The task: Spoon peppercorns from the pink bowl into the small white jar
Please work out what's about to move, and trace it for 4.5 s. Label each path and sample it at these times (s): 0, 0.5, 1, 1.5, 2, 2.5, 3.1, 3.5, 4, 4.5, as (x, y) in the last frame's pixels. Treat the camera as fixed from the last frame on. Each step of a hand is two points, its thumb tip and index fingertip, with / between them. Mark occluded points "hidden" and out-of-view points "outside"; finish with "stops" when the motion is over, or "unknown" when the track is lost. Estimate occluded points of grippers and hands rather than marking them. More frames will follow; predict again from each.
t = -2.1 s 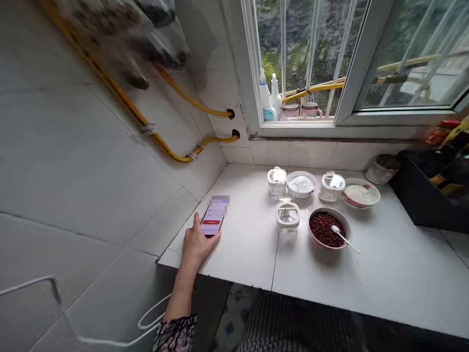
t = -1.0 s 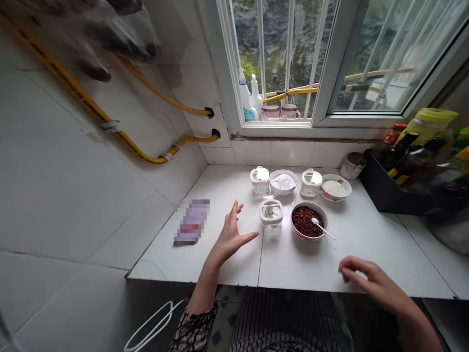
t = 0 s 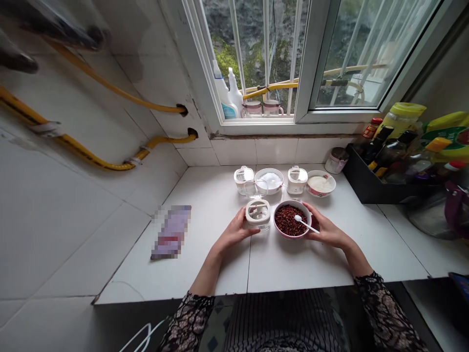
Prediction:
small white plastic spoon: (306, 224) (306, 224) (306, 224) (303, 216) (300, 205) (298, 206) (297, 203) (297, 205) (299, 203) (295, 200)
left hand: (258, 228)/(256, 207) (259, 228)/(255, 204) (253, 231)/(252, 217) (276, 250)/(289, 233) (273, 250)/(287, 235) (273, 249)/(288, 234) (276, 249)/(289, 233) stops
right hand: (300, 235)/(299, 201) (300, 235)/(300, 202) (314, 236)/(314, 207) (306, 215)/(303, 217) (308, 196)/(305, 200) (306, 198)/(303, 203) (306, 197)/(302, 202) (306, 196)/(303, 201) (309, 195)/(306, 200) (307, 191)/(303, 195)

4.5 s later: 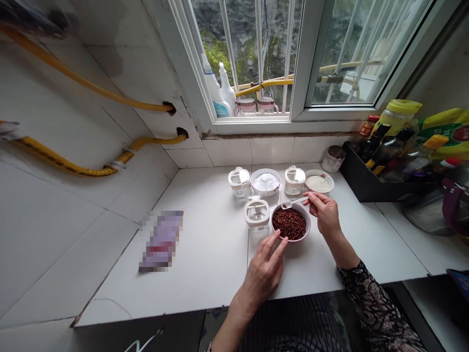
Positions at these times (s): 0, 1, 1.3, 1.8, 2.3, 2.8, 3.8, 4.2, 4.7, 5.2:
small white plastic spoon: (294, 202) (291, 203) (289, 206) (290, 206) (290, 204) (267, 207) (289, 207) (292, 205) (284, 203) (287, 202)
right hand: (306, 192)/(302, 196) (298, 193)/(295, 200) (295, 195)/(292, 202) (297, 194)/(293, 202) (299, 190)/(296, 194) (280, 204)/(273, 206) (295, 195)/(293, 202) (298, 193)/(295, 200) (294, 190)/(288, 194) (296, 193)/(291, 198)

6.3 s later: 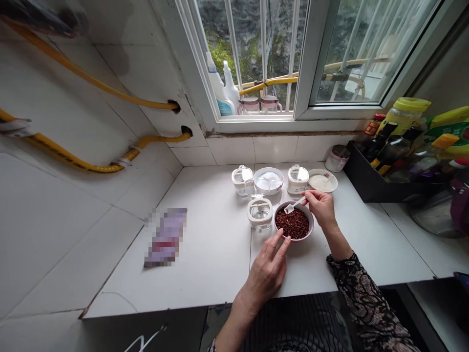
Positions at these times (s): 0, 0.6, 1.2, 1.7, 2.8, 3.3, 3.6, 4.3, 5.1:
small white plastic spoon: (295, 203) (267, 207) (289, 206) (294, 204) (291, 208) (290, 203) (271, 205) (291, 207) (286, 203)
right hand: (303, 191)/(299, 195) (276, 201)/(270, 202) (294, 195)/(292, 203) (301, 192)/(297, 198) (297, 195)/(295, 201) (297, 190)/(294, 195) (282, 197)/(277, 201) (298, 195)/(296, 201) (295, 188)/(291, 194)

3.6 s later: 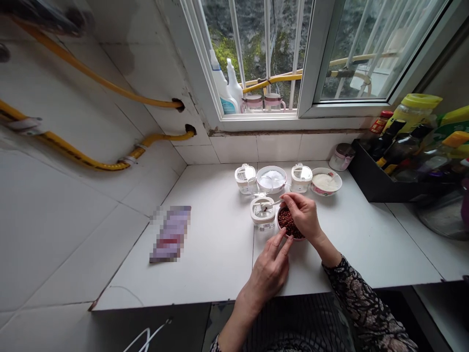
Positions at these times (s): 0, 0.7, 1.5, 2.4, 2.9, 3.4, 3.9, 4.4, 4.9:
small white plastic spoon: (274, 203) (295, 206) (289, 201) (296, 201) (292, 207) (297, 205) (296, 206) (294, 208) (296, 204)
right hand: (285, 196)/(280, 200) (301, 193)/(299, 200) (298, 186)/(294, 193) (303, 189)/(301, 197) (297, 194)/(295, 202) (304, 191)/(300, 197) (302, 193)/(299, 199) (299, 194)/(297, 200) (303, 191)/(301, 196)

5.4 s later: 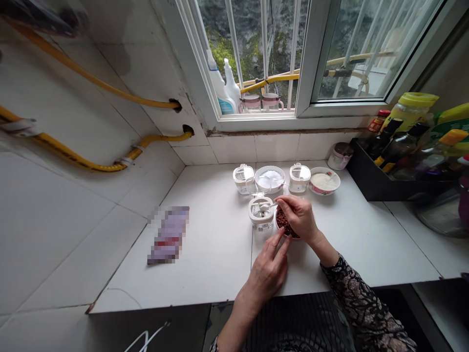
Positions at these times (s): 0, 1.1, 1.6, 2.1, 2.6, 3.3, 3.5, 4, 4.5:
small white plastic spoon: (271, 206) (292, 206) (295, 200) (295, 201) (294, 201) (292, 205) (294, 203) (289, 199) (288, 197)
right hand: (280, 199)/(274, 202) (297, 194)/(292, 195) (300, 192)/(298, 196) (300, 193)/(298, 196) (300, 192)/(298, 194) (299, 193)/(298, 196) (302, 191)/(303, 193) (299, 187)/(301, 191) (300, 192)/(298, 193)

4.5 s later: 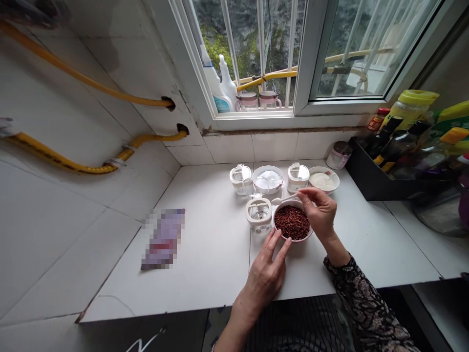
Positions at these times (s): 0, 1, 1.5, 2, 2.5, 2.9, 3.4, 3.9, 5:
small white plastic spoon: (286, 198) (289, 206) (290, 204) (289, 206) (291, 203) (277, 200) (295, 200) (290, 209) (291, 205)

